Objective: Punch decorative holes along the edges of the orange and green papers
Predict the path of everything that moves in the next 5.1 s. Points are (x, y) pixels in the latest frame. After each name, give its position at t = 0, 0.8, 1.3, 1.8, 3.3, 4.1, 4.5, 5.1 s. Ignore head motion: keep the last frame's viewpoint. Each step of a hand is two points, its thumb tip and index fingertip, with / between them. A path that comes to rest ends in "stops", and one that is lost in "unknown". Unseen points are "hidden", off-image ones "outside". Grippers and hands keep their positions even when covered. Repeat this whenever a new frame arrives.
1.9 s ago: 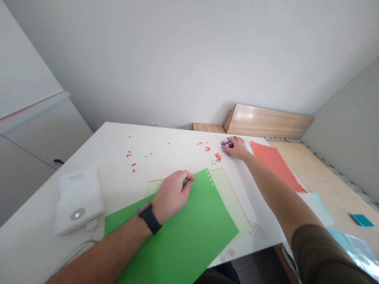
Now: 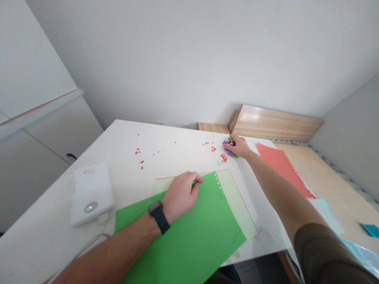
green paper sheet: (182, 233) (182, 234) (182, 237) (181, 237) (180, 236) (178, 235) (177, 228) (180, 221)
bunch of purple, red and green craft punches: (231, 145) (216, 147) (190, 150) (159, 153) stops
small green craft punch: hidden hidden hidden hidden (169, 161) (208, 150) (221, 167) (224, 174)
left hand: (197, 183)/(202, 184) (197, 185)/(203, 184) (197, 185)/(203, 186) (196, 186)/(201, 187) (196, 186)/(202, 186) (195, 184)/(201, 184) (194, 181)/(199, 180) (194, 175)/(196, 174)
right hand: (225, 145)/(229, 136) (209, 150)/(211, 138) (183, 155)/(184, 140) (148, 162)/(150, 141) (173, 161)/(170, 151) (207, 153)/(209, 144) (225, 168)/(221, 163) (227, 174)/(222, 169)

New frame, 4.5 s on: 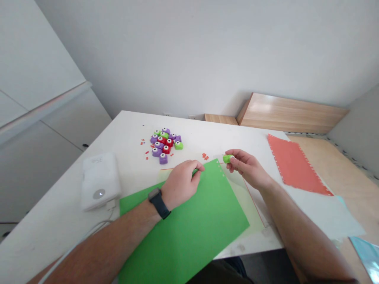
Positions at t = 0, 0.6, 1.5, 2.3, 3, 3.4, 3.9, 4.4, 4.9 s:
green paper sheet: (181, 217) (184, 210) stops
small green craft punch: (227, 159) (230, 165) (233, 160) (230, 166) (228, 169) (228, 168) (228, 169) stops
right hand: (231, 160)/(228, 154) (234, 165)/(228, 161) (233, 163)/(230, 155) (232, 166)/(227, 161) (228, 170)/(225, 166) (229, 169)/(226, 165) (229, 170)/(225, 166) (228, 170)/(225, 166) (225, 176)/(222, 166)

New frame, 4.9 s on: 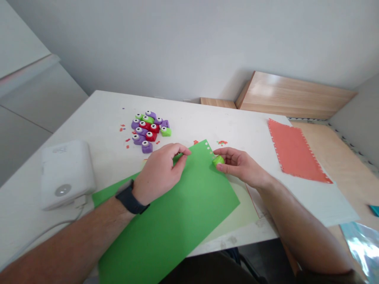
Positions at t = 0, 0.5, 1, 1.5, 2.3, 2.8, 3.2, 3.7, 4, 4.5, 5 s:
right hand: (217, 167)/(214, 155) (217, 168)/(214, 158) (216, 167)/(214, 158) (216, 168)/(216, 158) (214, 168)/(217, 159) (217, 170)/(217, 160) (222, 166)/(220, 158) stops

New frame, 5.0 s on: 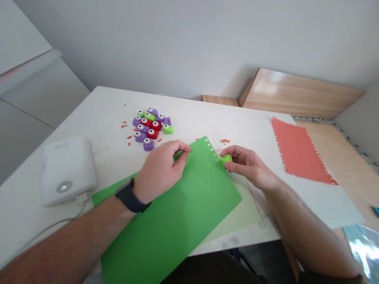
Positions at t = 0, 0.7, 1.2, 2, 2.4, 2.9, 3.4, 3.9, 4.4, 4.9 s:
right hand: (225, 164)/(223, 156) (225, 162)/(222, 156) (226, 161)/(223, 156) (225, 164)/(221, 156) (224, 164)/(220, 157) (220, 168)/(218, 159) stops

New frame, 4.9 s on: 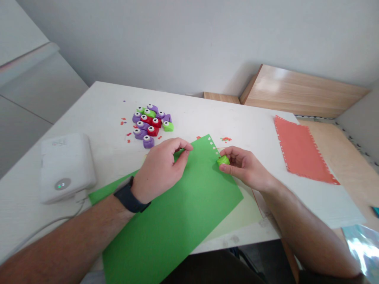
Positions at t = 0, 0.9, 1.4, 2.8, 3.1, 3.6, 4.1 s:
green paper sheet: (170, 203) (170, 203) (170, 203) (169, 205) (169, 206) (167, 210) (169, 212)
small green craft punch: (223, 161) (224, 161) (224, 161) (241, 135) (239, 139) stops
right hand: (220, 168)/(219, 157) (218, 168)/(219, 158) (220, 167)/(218, 157) (237, 138)/(239, 128) (237, 139)/(241, 133) (236, 133)/(238, 127) (169, 130)/(167, 120)

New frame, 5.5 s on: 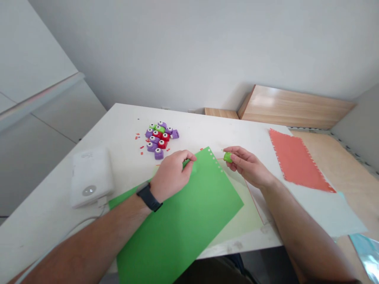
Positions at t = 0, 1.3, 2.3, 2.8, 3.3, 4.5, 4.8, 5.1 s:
small green craft punch: (228, 157) hidden (227, 169) stops

